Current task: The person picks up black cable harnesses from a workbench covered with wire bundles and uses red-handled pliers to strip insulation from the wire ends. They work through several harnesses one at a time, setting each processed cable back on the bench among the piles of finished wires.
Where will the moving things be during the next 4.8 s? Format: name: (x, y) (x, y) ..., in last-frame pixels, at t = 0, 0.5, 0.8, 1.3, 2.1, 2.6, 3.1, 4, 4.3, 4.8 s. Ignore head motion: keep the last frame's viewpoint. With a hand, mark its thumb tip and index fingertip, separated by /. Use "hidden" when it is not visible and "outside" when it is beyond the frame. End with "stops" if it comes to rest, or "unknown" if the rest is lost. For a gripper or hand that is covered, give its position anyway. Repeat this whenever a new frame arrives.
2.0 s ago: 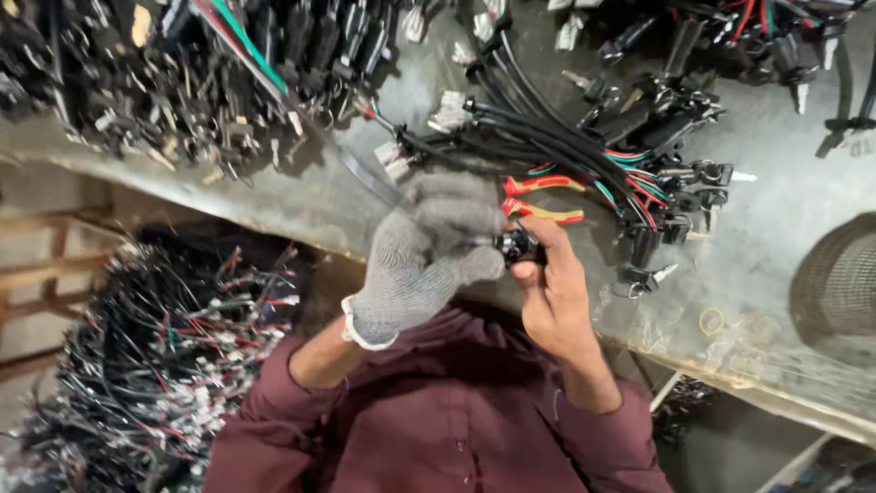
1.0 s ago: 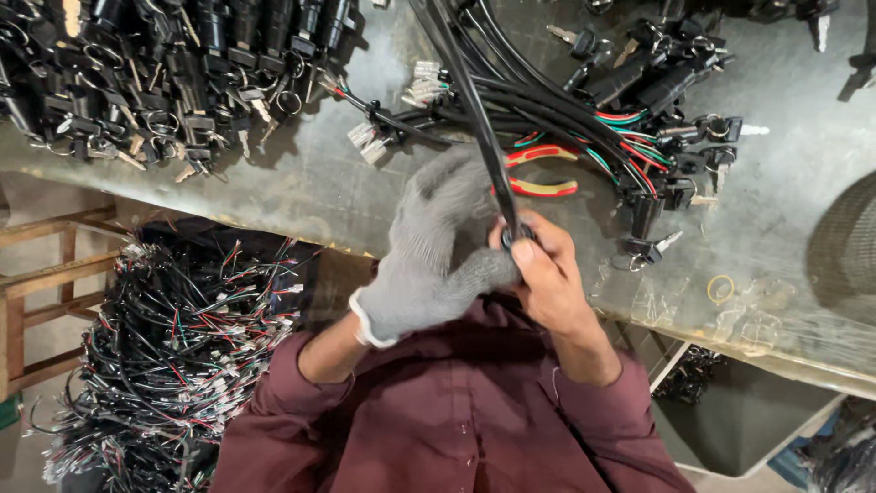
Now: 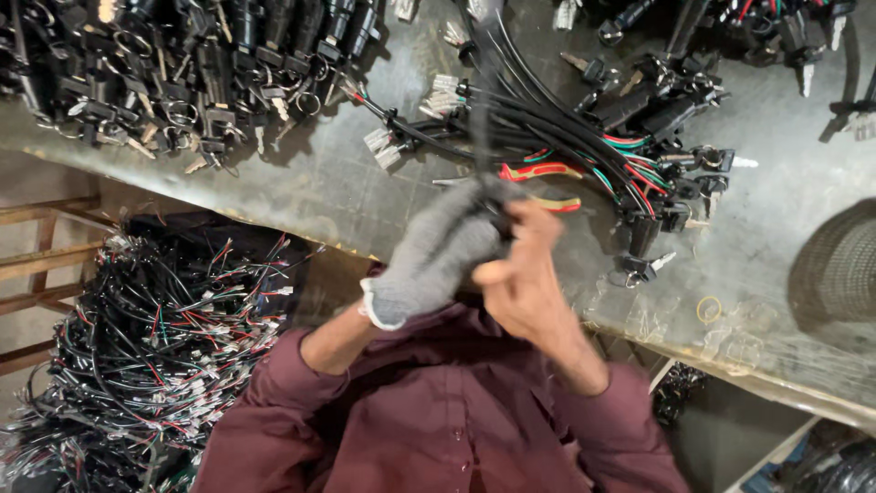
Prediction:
red and yellow handled pliers: (520, 175) (567, 214) (501, 239) (499, 255) (513, 268) (505, 270) (511, 259) (523, 206) stops
black cable harness with key switch: (483, 130) (543, 138) (599, 232) (570, 213) (572, 177) (566, 166) (574, 164) hidden hidden hidden
black cable harness with key switch: hidden hidden hidden hidden hidden hidden hidden (622, 153) (745, 140) (626, 294)
left hand: (482, 219)/(497, 184) (460, 250)/(485, 220) (459, 282)/(467, 237) (452, 288)/(454, 249) (483, 293)/(466, 221) (456, 277)/(472, 226) (490, 286)/(477, 208) (312, 81)/(252, 6) (518, 260)/(517, 187) (516, 310)/(536, 265)
right hand: (488, 256)/(492, 262) (572, 193)/(564, 188) (497, 248)/(492, 235) (473, 239)/(502, 238) (484, 251)/(518, 247) (480, 285)/(510, 262) (490, 258)/(518, 254) (598, 177)/(628, 158) (688, 163)/(678, 180) (590, 324)/(556, 321)

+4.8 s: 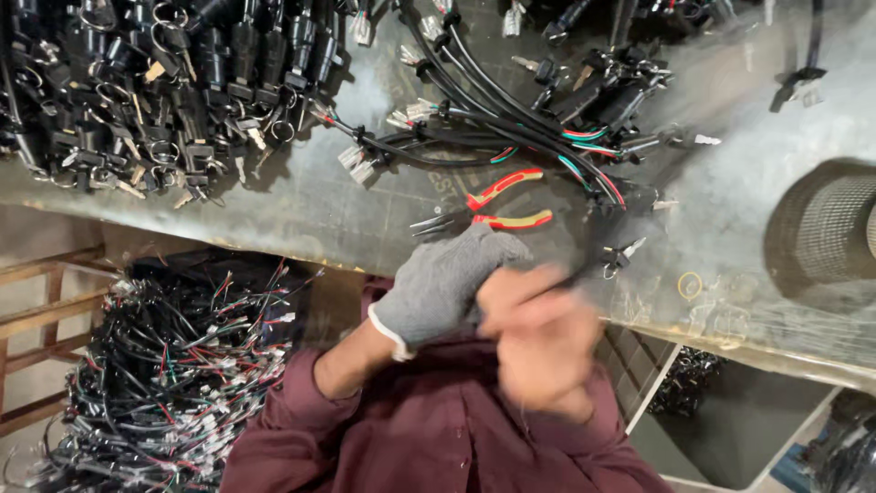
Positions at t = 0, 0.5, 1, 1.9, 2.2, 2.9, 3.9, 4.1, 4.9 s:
red and yellow handled pliers: (485, 211) (485, 211) (485, 211) (485, 211) (485, 211) (485, 211) (485, 211) (485, 211) (503, 224)
black cable harness with key switch: (582, 271) (453, 275) (560, 316) (354, 253) (350, 235) (388, 204) (482, 126) (444, 96) (557, 175)
left hand: (499, 307)/(512, 261) (476, 270)/(477, 258) (561, 364)/(552, 304) (476, 267)/(469, 225) (484, 267)/(455, 200) (485, 253)/(483, 216) (491, 241)/(506, 219) (455, 218)/(463, 183) (445, 241)/(457, 195)
right hand: (552, 303)/(523, 305) (468, 296)/(473, 262) (826, 337)/(729, 365) (501, 256)/(496, 223) (495, 252)/(499, 224) (508, 243)/(491, 225) (521, 238)/(509, 230) (456, 277)/(478, 206) (503, 235)/(498, 207)

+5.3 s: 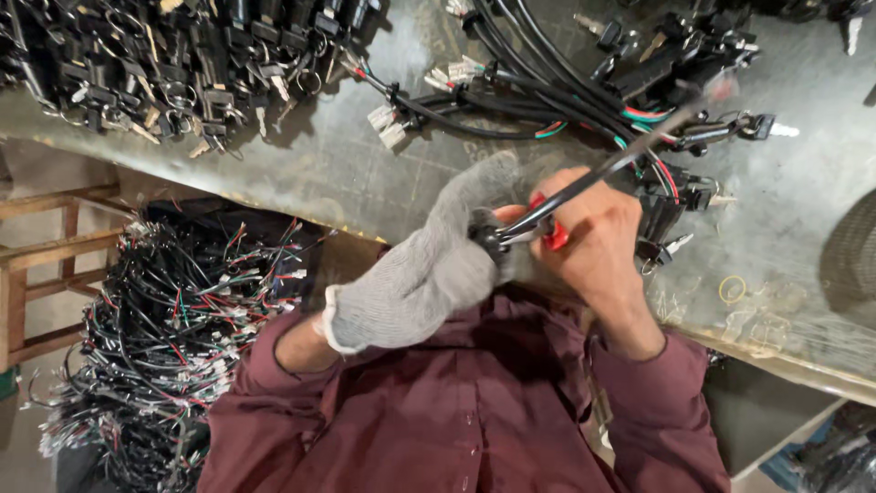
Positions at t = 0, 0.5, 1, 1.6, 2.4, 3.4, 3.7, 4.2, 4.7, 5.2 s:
red and yellow handled pliers: (545, 225) (541, 241) (543, 246) (551, 254) (546, 182) stops
black cable harness with key switch: (595, 175) (612, 140) (614, 131) (606, 211) hidden hidden hidden hidden hidden hidden
black cable harness with key switch: hidden hidden hidden hidden (705, 99) (465, 253) (526, 225) (635, 357) (485, 147) (387, 180)
left hand: (490, 264)/(508, 185) (512, 273)/(501, 193) (476, 265)/(500, 212) (511, 292)/(532, 208) (512, 211)/(513, 133) (433, 171)/(466, 151) (498, 229)/(514, 222) (616, 382)/(622, 347) (498, 192)/(520, 168) (515, 253)/(498, 193)
right hand: (514, 214)/(540, 208) (521, 237)/(551, 229) (525, 253)/(545, 240) (511, 245)/(523, 228) (698, 92)/(715, 92) (495, 272)/(503, 260) (528, 275)/(540, 262) (838, 390)/(823, 404) (529, 223)/(507, 201) (532, 240)/(527, 206)

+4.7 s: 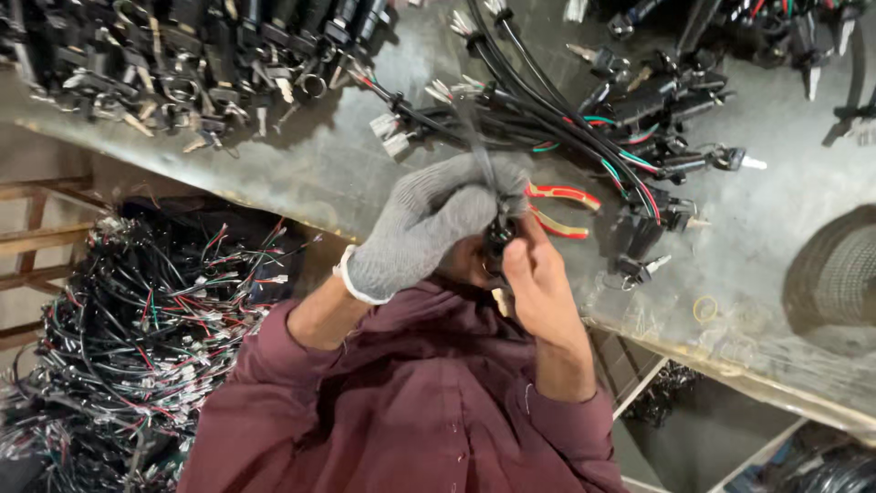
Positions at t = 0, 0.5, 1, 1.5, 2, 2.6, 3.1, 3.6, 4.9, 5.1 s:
red and yellow handled pliers: (542, 205) (542, 205) (542, 205) (542, 205) (542, 205) (542, 205) (597, 234) (530, 248) (521, 263) (529, 272)
black cable harness with key switch: (482, 164) (387, 190) (453, 143) (495, 135) (406, 223) (469, 123) (577, 147) (576, 188) (583, 178) (571, 273)
left hand: (496, 208)/(516, 186) (508, 268)/(493, 209) (512, 262)/(519, 214) (522, 258)/(508, 169) (510, 316)/(532, 296) (475, 219)/(489, 185) (489, 262)/(509, 236) (471, 266)/(478, 209) (495, 282)/(497, 200) (491, 329)/(524, 251)
right hand: (520, 240)/(498, 217) (522, 256)/(519, 223) (527, 271)/(520, 224) (536, 245)/(521, 238) (511, 295)/(481, 247) (484, 257)/(532, 195) (521, 233)/(537, 240) (493, 230)/(525, 228) (496, 272)/(518, 255) (464, 264)/(499, 254)

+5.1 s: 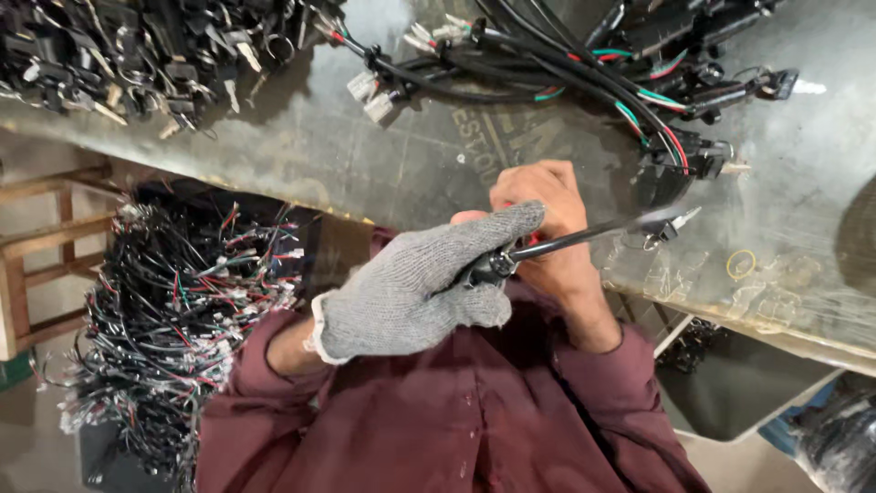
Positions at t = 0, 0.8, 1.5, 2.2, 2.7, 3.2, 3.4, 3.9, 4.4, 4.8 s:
red and yellow handled pliers: (528, 241) (542, 157) stops
black cable harness with key switch: (619, 96) (619, 96) (768, 100) (514, 190) (654, 328) (462, 41) (376, 129) (370, 173) (356, 148) (457, 67)
left hand: (494, 302)/(527, 213) (214, 25)/outside (542, 237)/(556, 206) (469, 217)/(494, 172) (581, 346)/(602, 326) (488, 144)/(492, 116) (484, 181)/(488, 144) (496, 218)/(498, 174) (506, 215)/(513, 148) (497, 199)/(496, 144)
right hand: (465, 229)/(502, 216) (563, 160)/(628, 111) (654, 195)/(609, 187) (510, 230)/(528, 233) outside/(813, 348) (563, 170)/(570, 138) (503, 208)/(507, 170) (515, 209)/(514, 172) (512, 209)/(525, 167) (522, 205)/(514, 169)

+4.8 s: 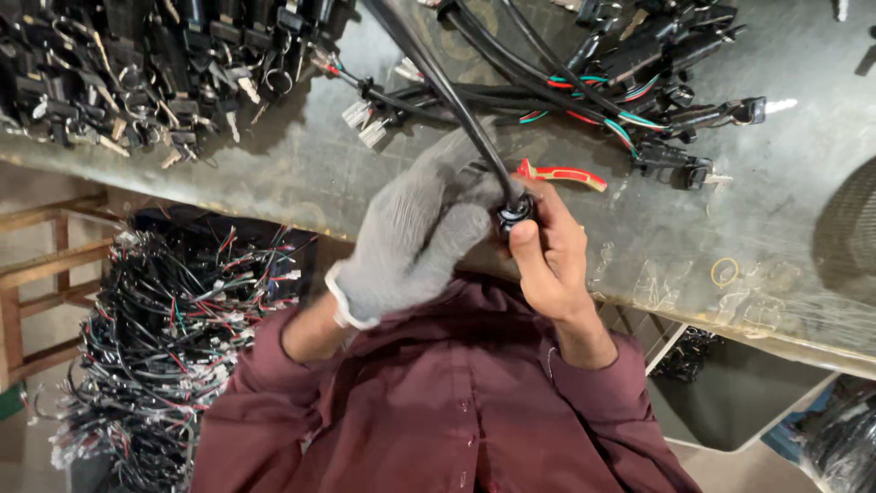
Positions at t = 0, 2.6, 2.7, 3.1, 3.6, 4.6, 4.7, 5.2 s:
red and yellow handled pliers: (542, 175) (542, 175) (542, 175) (542, 175) (542, 175) (526, 174) (535, 171) (515, 211)
black cable harness with key switch: (445, 96) (647, 40) (661, 33) (692, 24) (663, 42) (571, 39) (578, 57) (599, 147)
right hand: (511, 223)/(503, 189) (584, 204)/(552, 179) (588, 204)/(555, 178) (581, 219)/(567, 166) (576, 206)/(585, 137) (528, 191)/(563, 147) (542, 180)/(574, 147) (510, 214)/(512, 190)

